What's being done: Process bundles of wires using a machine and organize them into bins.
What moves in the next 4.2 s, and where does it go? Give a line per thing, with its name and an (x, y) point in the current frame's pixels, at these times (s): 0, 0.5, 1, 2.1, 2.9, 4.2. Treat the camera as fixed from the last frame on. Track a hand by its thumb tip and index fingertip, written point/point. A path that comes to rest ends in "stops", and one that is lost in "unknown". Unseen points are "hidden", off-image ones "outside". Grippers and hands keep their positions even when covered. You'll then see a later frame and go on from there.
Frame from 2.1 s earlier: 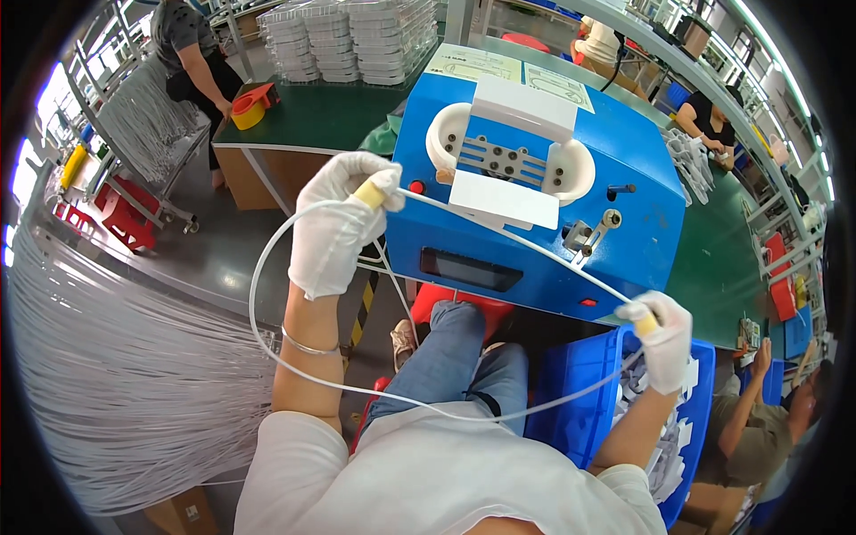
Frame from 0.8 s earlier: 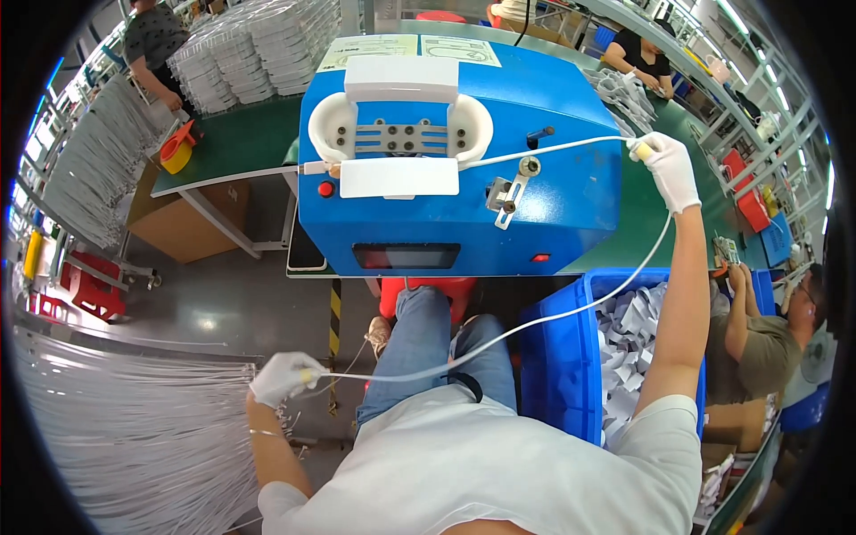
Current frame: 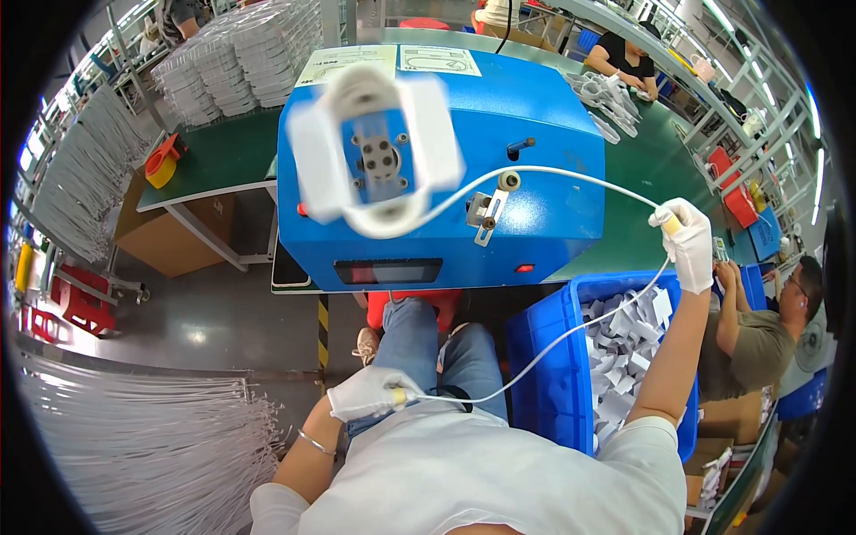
white cable: (629, 194) (490, 172) (440, 202) (458, 178) (302, 147) (367, 105)
white paper cable sleeve: (374, 154) (374, 154) (374, 154) (374, 154) (382, 198) (394, 199)
left hand: (413, 394)/(417, 397) (450, 390)/(458, 377) (438, 390)/(444, 378) (241, 81)/(273, 65) (286, 113)/(302, 109) (358, 121)/(364, 87)
right hand: (662, 205)/(657, 215) (584, 218)/(583, 243) (575, 223)/(568, 258) (576, 116)/(572, 114) (438, 123)/(420, 108) (412, 109)/(398, 92)

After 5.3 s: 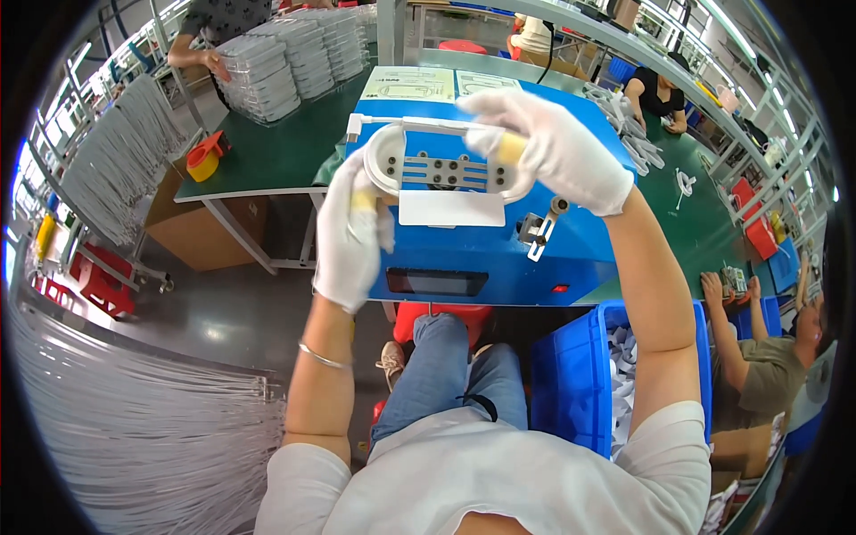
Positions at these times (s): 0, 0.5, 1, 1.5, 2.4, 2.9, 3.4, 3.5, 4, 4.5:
white cable: (377, 163) (362, 152) (432, 361) (479, 397) (694, 296) (693, 291) hidden hidden hidden hidden
white paper cable sleeve: (451, 207) (436, 207) (509, 385) (479, 429) (681, 283) (693, 282) (693, 282) (693, 282) hidden hidden
white paper cable sleeve: hidden hidden hidden hidden hidden (666, 349) (595, 338) (545, 312) (447, 205) (451, 201)
left hand: (370, 179)/(365, 143) (415, 216)/(429, 207) (433, 363)/(423, 255) (456, 404)/(456, 400) (481, 377)/(487, 342) (488, 369)/(490, 346) (547, 294)/(564, 273) (492, 232)/(514, 204) (378, 134)/(384, 115) (423, 207)/(440, 218)
right hand: (472, 148)/(463, 125) (470, 138)/(470, 144) (527, 316)/(527, 312) (479, 396)/(494, 401) (701, 309)/(694, 307) (670, 354)/(670, 347) (618, 279)/(611, 257) (621, 246)/(621, 208) (523, 156)/(517, 136) (491, 110)/(492, 106)

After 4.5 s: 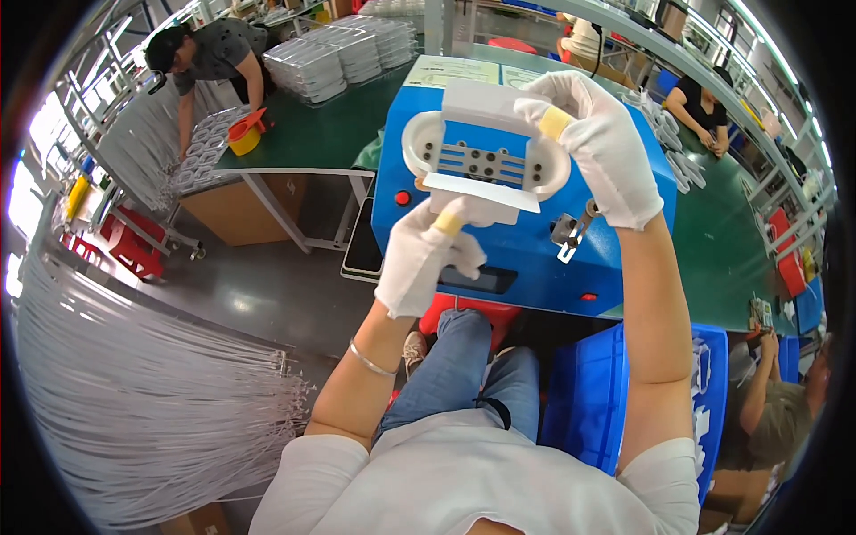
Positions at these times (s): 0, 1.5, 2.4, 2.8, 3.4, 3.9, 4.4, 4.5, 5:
white cable: hidden (56, 305) (429, 374) (503, 395) (476, 309) (580, 344) (637, 338) (653, 334) (674, 234)
left hand: (452, 201)/(470, 214) (66, 329)/(80, 324) (159, 354)/(191, 368) (475, 309)/(494, 314) (394, 166)/(396, 165) (405, 174)/(396, 173) (341, 243)/(326, 210) (351, 261)/(339, 227) (490, 365)/(498, 346)
right hand: (526, 106)/(529, 103) (574, 249)/(549, 210) (692, 312)/(655, 293) (565, 338)/(558, 326) (626, 272)/(628, 276) (697, 231)/(693, 236) (693, 205)/(691, 208) (700, 217)/(697, 220) (696, 252)/(692, 258)

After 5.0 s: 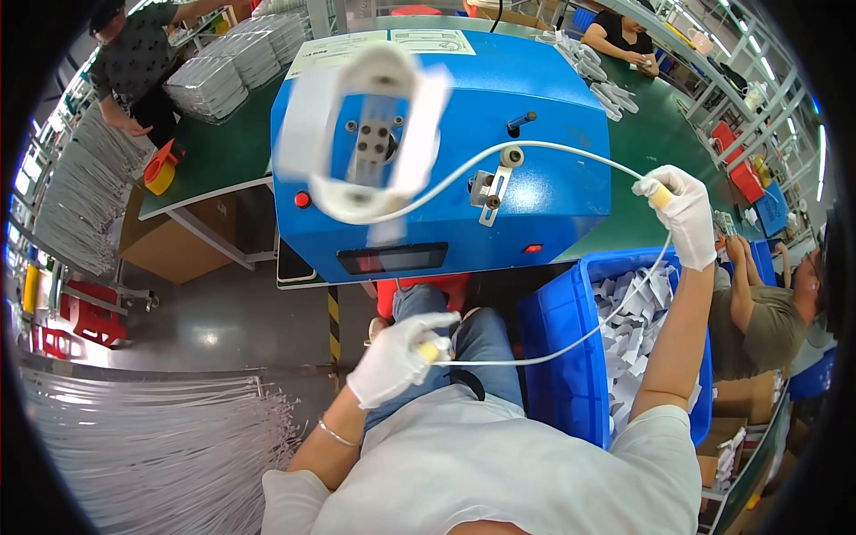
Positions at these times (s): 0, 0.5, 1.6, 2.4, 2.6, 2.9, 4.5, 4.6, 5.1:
white paper cable sleeve: (364, 134) (364, 134) (364, 134) (381, 180) (377, 179) (381, 179) (373, 180) (375, 177) (432, 182)
white cable: (615, 166) (486, 148) (471, 144) (286, 134) (359, 92) (445, 132) (278, 146) (281, 136) (271, 58)
left hand: (446, 341)/(451, 318) (451, 357)/(455, 338) (366, 103)/(399, 79) (283, 111)/(300, 99) (336, 112)/(341, 89) (339, 104)/(343, 89) (285, 166)/(282, 118) (267, 182)/(263, 141) (422, 312)/(372, 141)
right hand: (645, 181)/(641, 188) (588, 185)/(586, 204) (539, 79)/(535, 70) (423, 92)/(412, 86) (417, 93)/(411, 79) (381, 58)/(379, 73) (412, 84)/(389, 83) (395, 102)/(382, 88) (473, 74)/(449, 62)

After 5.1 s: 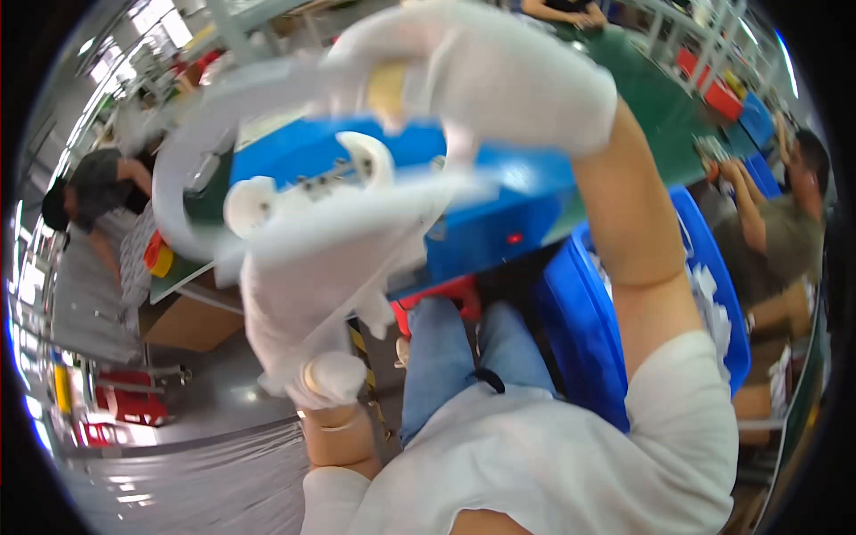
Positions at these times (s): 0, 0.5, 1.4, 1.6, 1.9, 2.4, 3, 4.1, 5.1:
white paper cable sleeve: (354, 217) (640, 151) (640, 151) (640, 151) (640, 151) hidden hidden hidden hidden
white cable: (181, 167) (631, 168) (631, 168) (631, 168) (631, 168) hidden hidden hidden hidden
white paper cable sleeve: hidden hidden (554, 321) (409, 300) (309, 229) (300, 233) (330, 217) (323, 221) (323, 221)
white cable: hidden hidden hidden hidden hidden hidden hidden (218, 307) (429, 328)
left hand: (364, 339)/(305, 190) (361, 323)/(343, 275) (512, 287)/(524, 222) (321, 206)/(315, 160) (228, 184)/(224, 153) (231, 193)/(229, 175) (330, 231)/(345, 231) (368, 338)/(399, 351) (485, 318)/(517, 309)
right hand: (378, 95)/(359, 90) (639, 198)/(633, 186) (568, 260)/(542, 246) (497, 131)/(465, 106) (378, 137)/(371, 101) (369, 131)/(359, 117) (343, 103)/(342, 91) (240, 311)/(238, 253) (538, 303)/(516, 260)

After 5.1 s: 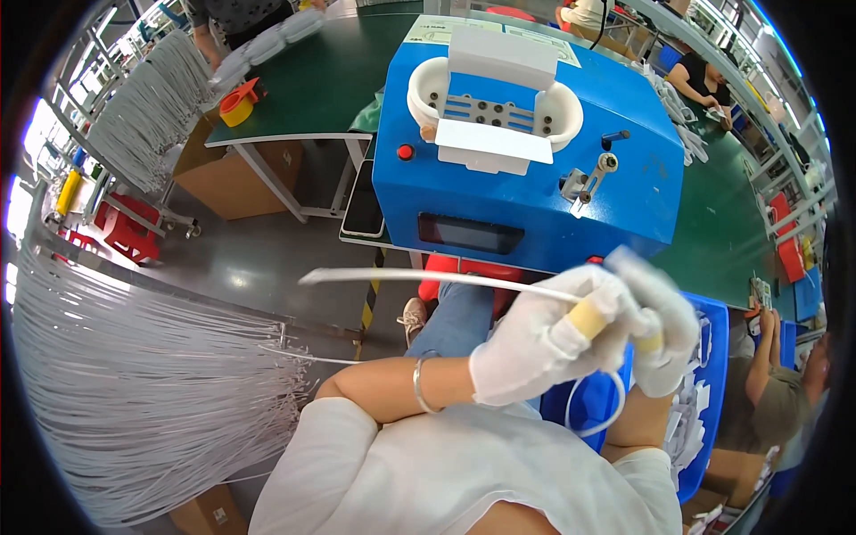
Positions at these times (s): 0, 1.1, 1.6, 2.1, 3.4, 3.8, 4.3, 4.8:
white cable: (535, 290) (544, 341) (624, 310) (690, 204) (620, 166) (555, 145) (558, 149) (570, 120)
left hand: (614, 298)/(618, 309) (421, 114)/(410, 126) (343, 184)/(376, 175) (494, 304)/(506, 304) (481, 373)/(495, 343) (357, 158)/(387, 136) outside (408, 54)/(422, 50)
right hand: (633, 313)/(623, 272) (695, 229)/(685, 232) (699, 180)/(691, 179) (706, 222)/(702, 232) (658, 240)/(643, 276) (654, 92)/(652, 85) (641, 71)/(640, 67) (558, 51)/(552, 39)

